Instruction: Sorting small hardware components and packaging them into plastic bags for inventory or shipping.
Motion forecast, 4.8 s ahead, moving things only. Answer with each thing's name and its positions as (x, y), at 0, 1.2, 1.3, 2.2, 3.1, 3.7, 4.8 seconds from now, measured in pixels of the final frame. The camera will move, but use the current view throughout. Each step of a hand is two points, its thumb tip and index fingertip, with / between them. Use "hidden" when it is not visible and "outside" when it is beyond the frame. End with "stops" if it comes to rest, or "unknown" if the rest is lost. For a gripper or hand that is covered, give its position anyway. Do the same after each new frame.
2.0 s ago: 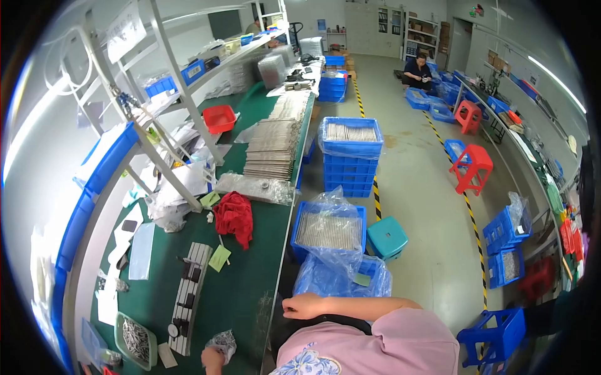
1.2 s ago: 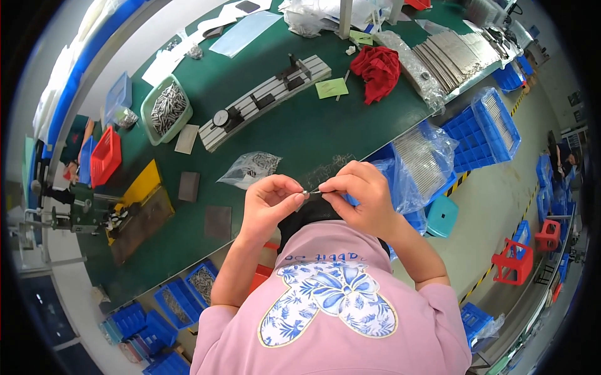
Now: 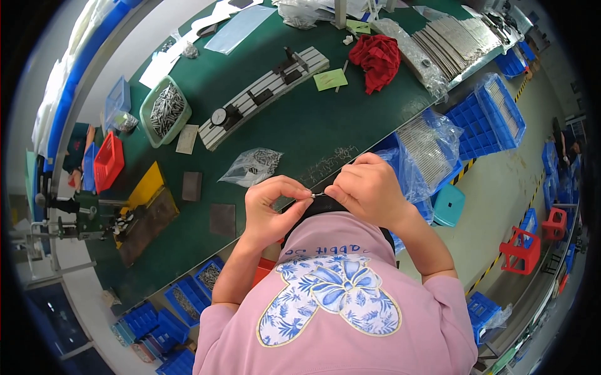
thin metal plug gauge: (322, 194) (318, 201) (321, 205) (322, 210) (316, 204) (284, 151) hidden
left hand: (306, 201)/(305, 197) (312, 207)/(305, 214) (316, 209)/(308, 217) (318, 209)/(306, 217) (310, 202)/(299, 210) (191, 188)/(216, 198) (367, 192)/(377, 172)
right hand: (332, 193)/(341, 189) (327, 206)/(330, 199) (330, 210)/(331, 201) (327, 212)/(329, 209) (324, 205)/(324, 206) (277, 175)/(291, 166) (391, 284)/(392, 290)

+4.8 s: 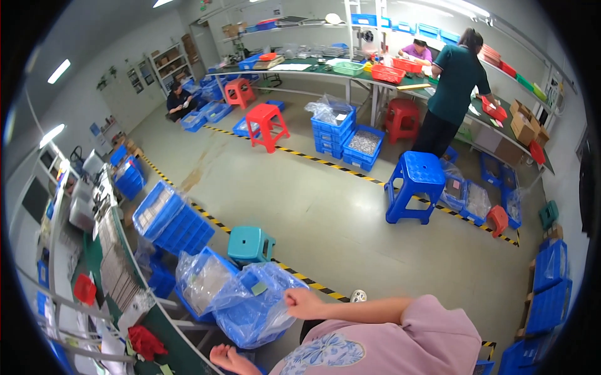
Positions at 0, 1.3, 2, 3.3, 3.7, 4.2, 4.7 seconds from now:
large clear zip bag of metal parts: hidden (354, 148) (304, 74) (301, 65) stops
thin metal plug gauge: hidden (375, 143) (317, 65) (360, 80) (357, 60) hidden hidden
white cloth: hidden hidden (327, 52) (359, 75) (354, 61) (298, 44) (308, 51)
left hand: (230, 349)/(213, 346) (258, 188)/(258, 190) (260, 179)/(259, 182) (267, 76)/(267, 78) (276, 64)/(277, 65) (299, 52)/(298, 51) (308, 56)/(309, 57)
right hand: (290, 306)/(295, 302) (367, 148)/(371, 146) (313, 69)/(313, 69) (359, 81)/(361, 82) (355, 60)/(358, 62) (301, 50)/(300, 52) (310, 56)/(311, 57)

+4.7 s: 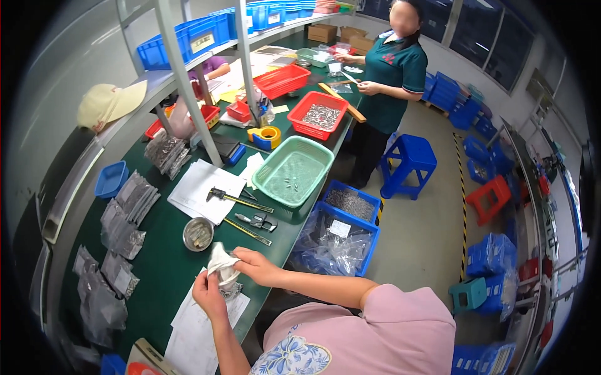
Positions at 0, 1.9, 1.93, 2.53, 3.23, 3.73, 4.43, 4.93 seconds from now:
large clear zip bag of metal parts: (232, 291) (232, 291) (232, 291) (232, 291) (232, 291) (217, 281) (216, 275) (216, 274)
thin metal plug gauge: hidden hidden hidden hidden hidden hidden (245, 266) (248, 282)
white cloth: (222, 263) (251, 242) (253, 234) (241, 158) (230, 170) stops
left hand: (211, 272)/(211, 269) (241, 266)/(240, 269) (239, 268)/(242, 273) (258, 346)/(270, 340) (235, 343)/(235, 341) (215, 338)/(217, 335) (217, 355)/(219, 352) (217, 353)/(218, 348)
right hand: (232, 264)/(227, 263) (253, 238)/(249, 246) (254, 233)/(251, 240) (239, 154)/(243, 156) (250, 239)/(242, 230) (226, 269)/(230, 270) (228, 261)/(238, 261) (246, 287)/(241, 276)

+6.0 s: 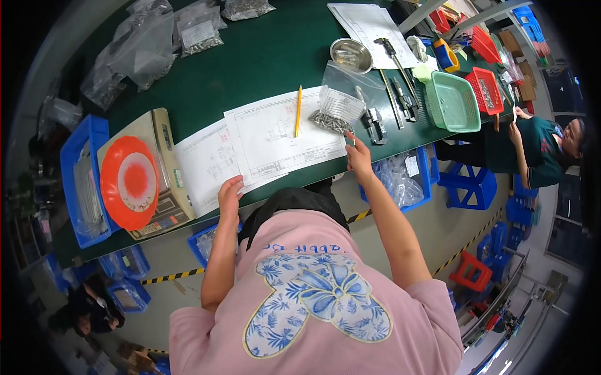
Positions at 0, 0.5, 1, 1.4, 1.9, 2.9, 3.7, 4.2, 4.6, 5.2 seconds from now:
thin metal plug gauge: (349, 142) (345, 165) (336, 168) (337, 167) (336, 167) (335, 169) hidden hidden hidden (351, 158)
right hand: (346, 146)/(346, 133) (342, 166)/(339, 156) (337, 169)/(333, 157) (337, 170)/(333, 157) (337, 171)/(333, 156) (335, 170)/(333, 157) (335, 173)/(333, 156) (333, 171)/(332, 155) (334, 169)/(334, 153) (344, 160)/(337, 156)

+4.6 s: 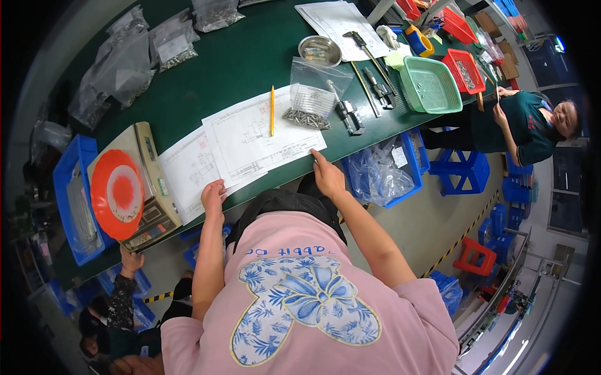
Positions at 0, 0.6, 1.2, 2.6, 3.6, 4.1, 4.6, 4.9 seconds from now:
small metal sleeve: hidden hidden hidden hidden (342, 208) (322, 206) hidden hidden
thin metal plug gauge: hidden (332, 154) (312, 159) (315, 187) (347, 212) (326, 205) (309, 190) (300, 182)
left hand: (219, 186)/(221, 181) (219, 186)/(222, 183) (228, 183)/(233, 180) (305, 187)/(304, 192) (335, 213)/(339, 221) (314, 208)/(314, 217) (286, 197)/(292, 208) (284, 188)/(296, 195)
right hand: (315, 166)/(313, 150) (324, 156)/(318, 153) (312, 162)/(310, 164) (317, 189)/(315, 188) (349, 215)/(347, 210) (327, 208)/(327, 202) (302, 202)/(303, 193) (297, 189)/(297, 182)

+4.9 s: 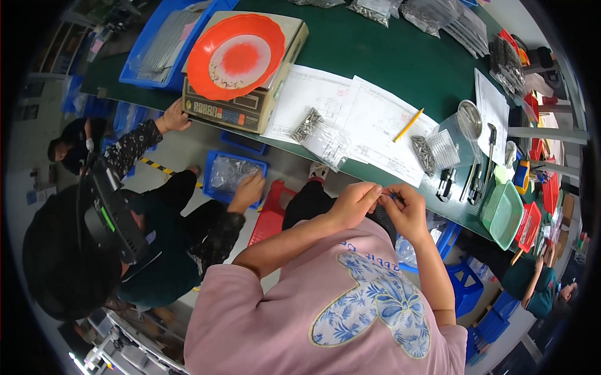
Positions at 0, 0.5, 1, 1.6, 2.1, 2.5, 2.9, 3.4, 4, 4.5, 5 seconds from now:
thin metal plug gauge: (391, 195) (416, 176) (412, 177) (375, 168) (370, 138) (365, 151) (366, 154) (364, 150) (349, 149) hidden hidden
small clear zip bag of metal parts: (320, 137) (319, 136) (319, 136) (283, 115) (318, 116) (338, 127) (339, 125) (339, 126) (337, 126) (337, 123) (335, 120)
left hand: (379, 189)/(378, 201) (329, 169)/(322, 158) (328, 169)/(326, 165) (265, 118)/(265, 117) (299, 100)/(304, 99) (347, 159)/(348, 144) (351, 154)/(347, 150) (342, 141)/(338, 137) (312, 116)/(312, 110) (321, 123)/(320, 121) (322, 124)/(322, 121)
right hand: (384, 198)/(389, 193) (411, 170)/(413, 171) (405, 172)/(411, 175) (364, 166)/(371, 164) (366, 142)/(365, 142) (357, 148)/(352, 153) (354, 150)/(353, 158) (352, 149)/(356, 154) (342, 148)/(344, 147) (342, 140)/(337, 136) (341, 134)/(333, 129)

